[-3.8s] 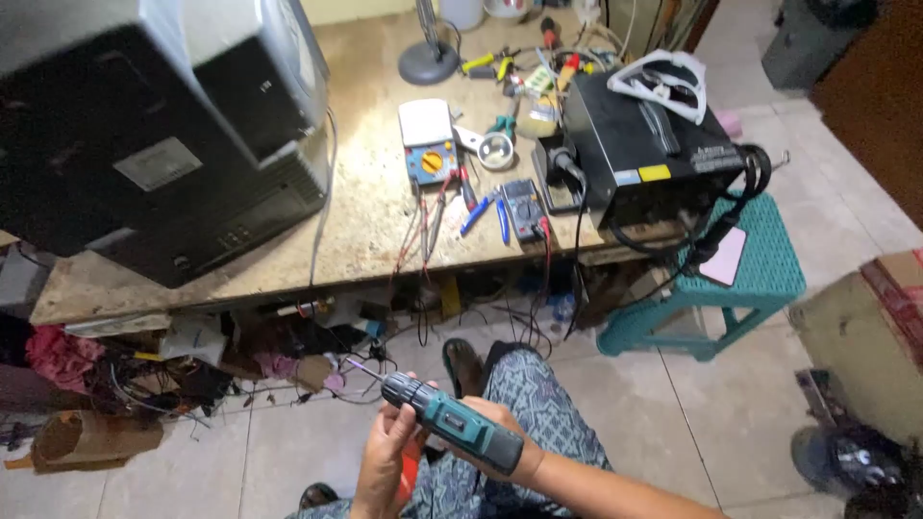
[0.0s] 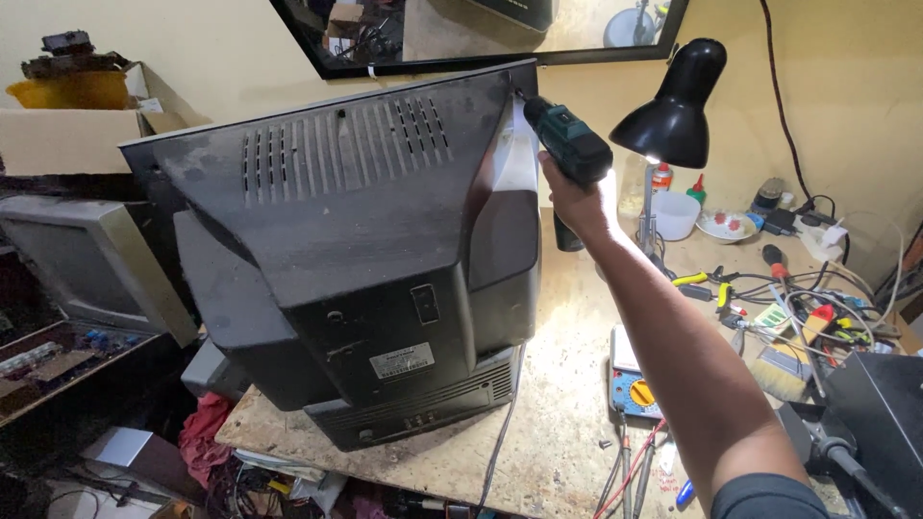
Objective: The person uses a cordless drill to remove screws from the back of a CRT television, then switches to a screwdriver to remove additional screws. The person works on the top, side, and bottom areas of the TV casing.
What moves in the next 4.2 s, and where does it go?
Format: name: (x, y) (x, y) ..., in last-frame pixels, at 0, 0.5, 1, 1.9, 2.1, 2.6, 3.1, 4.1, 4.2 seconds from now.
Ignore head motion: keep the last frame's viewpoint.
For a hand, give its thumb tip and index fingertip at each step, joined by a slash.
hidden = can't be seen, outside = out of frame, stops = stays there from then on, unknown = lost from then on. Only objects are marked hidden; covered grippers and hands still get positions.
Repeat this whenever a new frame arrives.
teal cordless drill: (568, 141) (573, 140) (609, 161) outside outside outside outside outside outside
blue and white analog multimeter: (635, 375) (635, 375) (635, 375) (635, 375) (635, 375) (635, 375) (643, 369) (598, 346) (598, 346)
right hand: (537, 159)/(547, 181) (539, 159)/(552, 178) (575, 177)/(579, 195) outside outside outside outside outside outside

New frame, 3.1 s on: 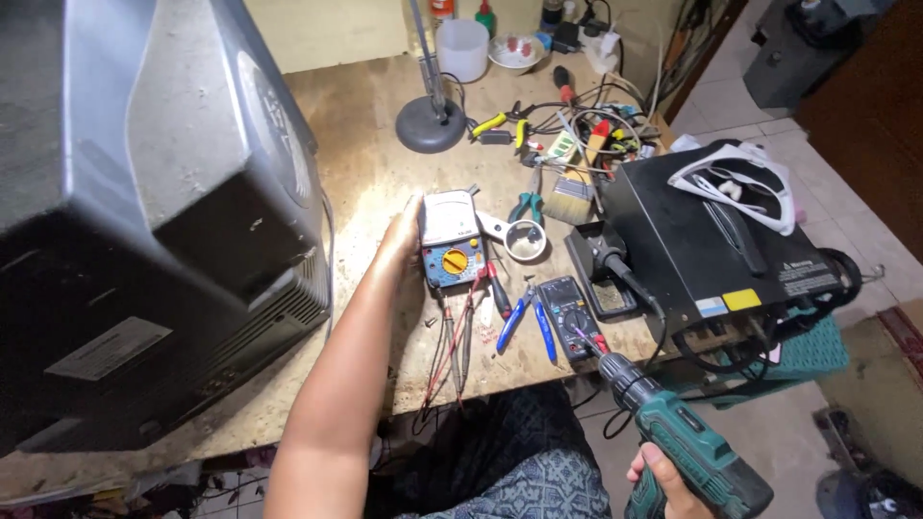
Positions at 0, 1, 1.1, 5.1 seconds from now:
teal cordless drill: (685, 440) (654, 442) (653, 444) hidden
blue and white analog multimeter: (451, 239) (396, 226) stops
red and black screwdriver: (496, 288) (496, 288) (496, 288) (499, 247)
left hand: (420, 193)/(440, 214) (445, 315)/(441, 306) (442, 319)/(440, 307) (488, 183)/(480, 168)
right hand: (643, 432)/(636, 465) (610, 450)/(601, 478) (610, 452)/(602, 480) unknown

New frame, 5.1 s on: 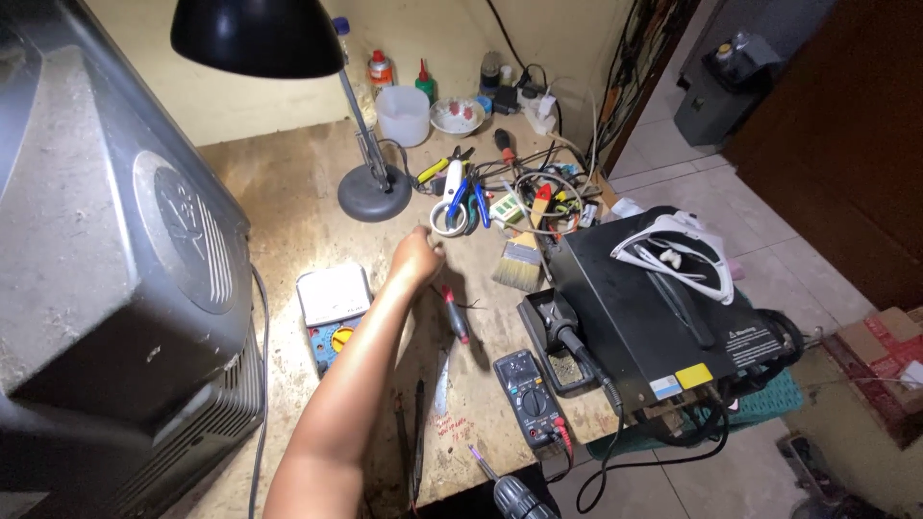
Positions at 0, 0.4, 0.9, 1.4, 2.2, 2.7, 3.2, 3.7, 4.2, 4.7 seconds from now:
teal cordless drill: hidden hidden hidden (434, 453) outside outside outside outside outside outside
red and black screwdriver: (456, 314) (467, 259) stops
pair of multimeter test probes: (411, 430) (411, 430) (423, 414) outside hidden hidden hidden hidden hidden hidden
left hand: (439, 250)/(429, 234) (456, 222)/(458, 214) (438, 421)/(421, 417) (269, 504)/(255, 491) outside outside outside outside outside outside

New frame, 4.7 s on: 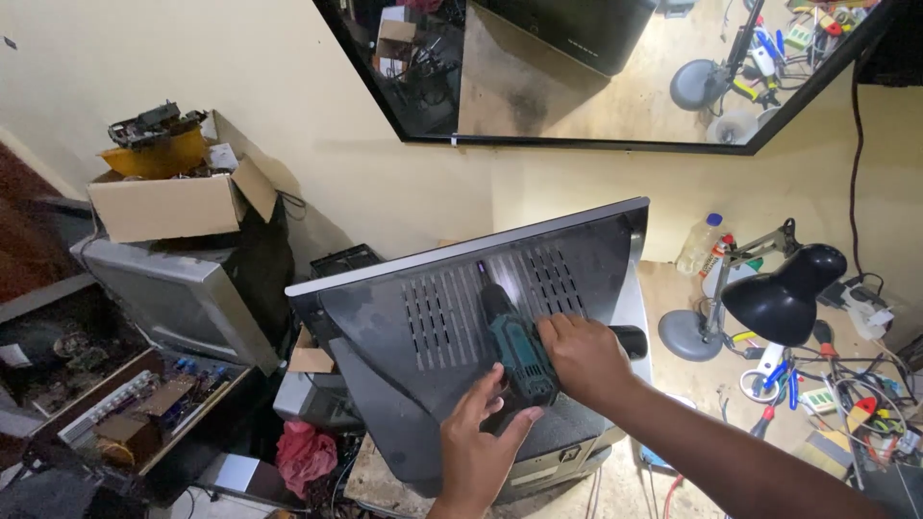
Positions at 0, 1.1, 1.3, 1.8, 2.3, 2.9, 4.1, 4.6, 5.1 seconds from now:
teal cordless drill: (521, 355) (517, 356) (516, 355) (516, 354) (517, 355) (518, 357) outside outside outside
left hand: (535, 413)/(498, 363) (529, 414)/(491, 366) (527, 415)/(490, 366) (528, 417)/(492, 365) (526, 417)/(492, 367) (528, 420)/(493, 370) (702, 491)/(713, 507) (735, 498)/(732, 498) (747, 506)/(744, 513)
right hand: (544, 344)/(543, 329) (541, 345)/(538, 327) (541, 344)/(536, 324) (545, 343)/(541, 330) (548, 346)/(547, 338) (546, 348)/(548, 342) outside outside outside

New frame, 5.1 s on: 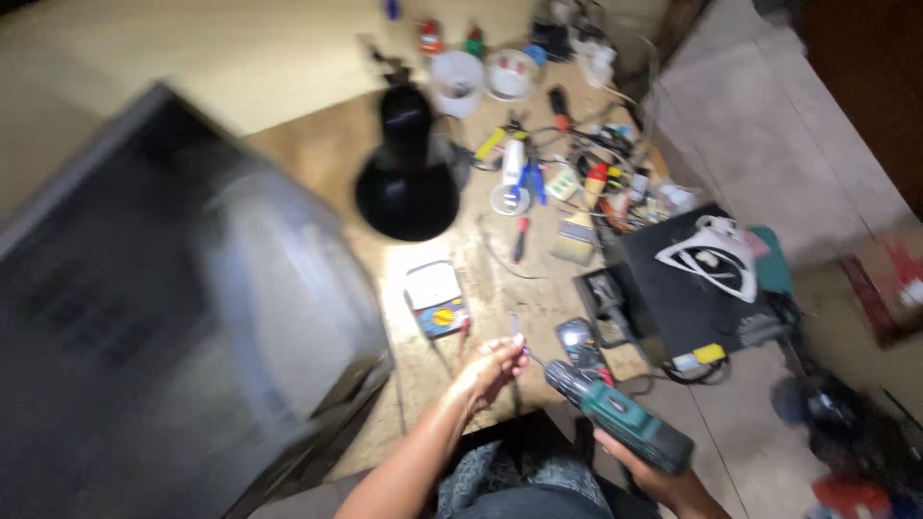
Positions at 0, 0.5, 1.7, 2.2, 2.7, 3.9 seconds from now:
teal cordless drill: (625, 418) hidden outside outside outside outside
left hand: (521, 340)/(521, 346) outside outside outside outside outside

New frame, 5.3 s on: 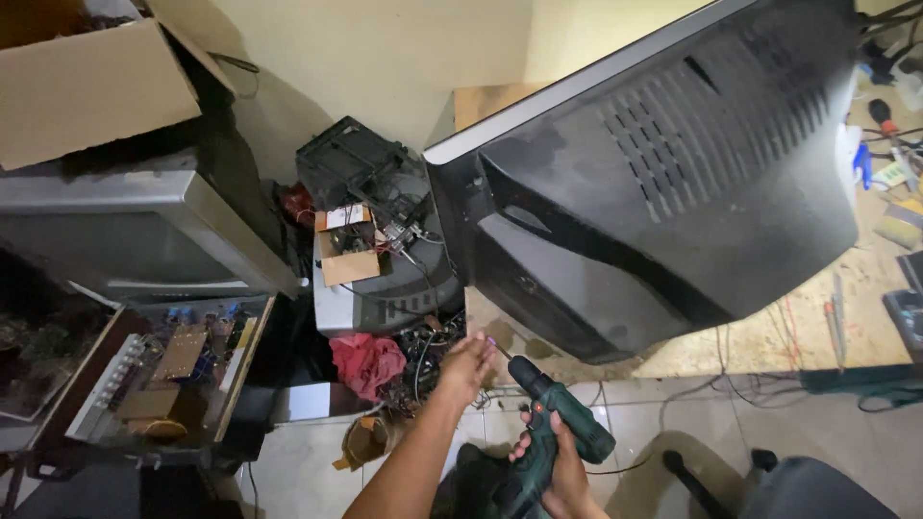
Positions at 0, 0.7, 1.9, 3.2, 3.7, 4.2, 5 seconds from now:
teal cordless drill: (564, 412) (540, 366) (794, 514) hidden (914, 398) (740, 394) (719, 395)
blue and white analog multimeter: (799, 257) (799, 257) (799, 257) (779, 224) (833, 229) stops
left hand: (482, 334)/(485, 331) (501, 316)/(501, 308) (609, 422)/(607, 420) (798, 226)/(758, 210) (800, 268)/(786, 258) (693, 342)/(693, 338) (660, 334)/(657, 328)
right hand: (555, 410)/(522, 414) (536, 362)/(514, 363) (759, 500)/(738, 489) unknown

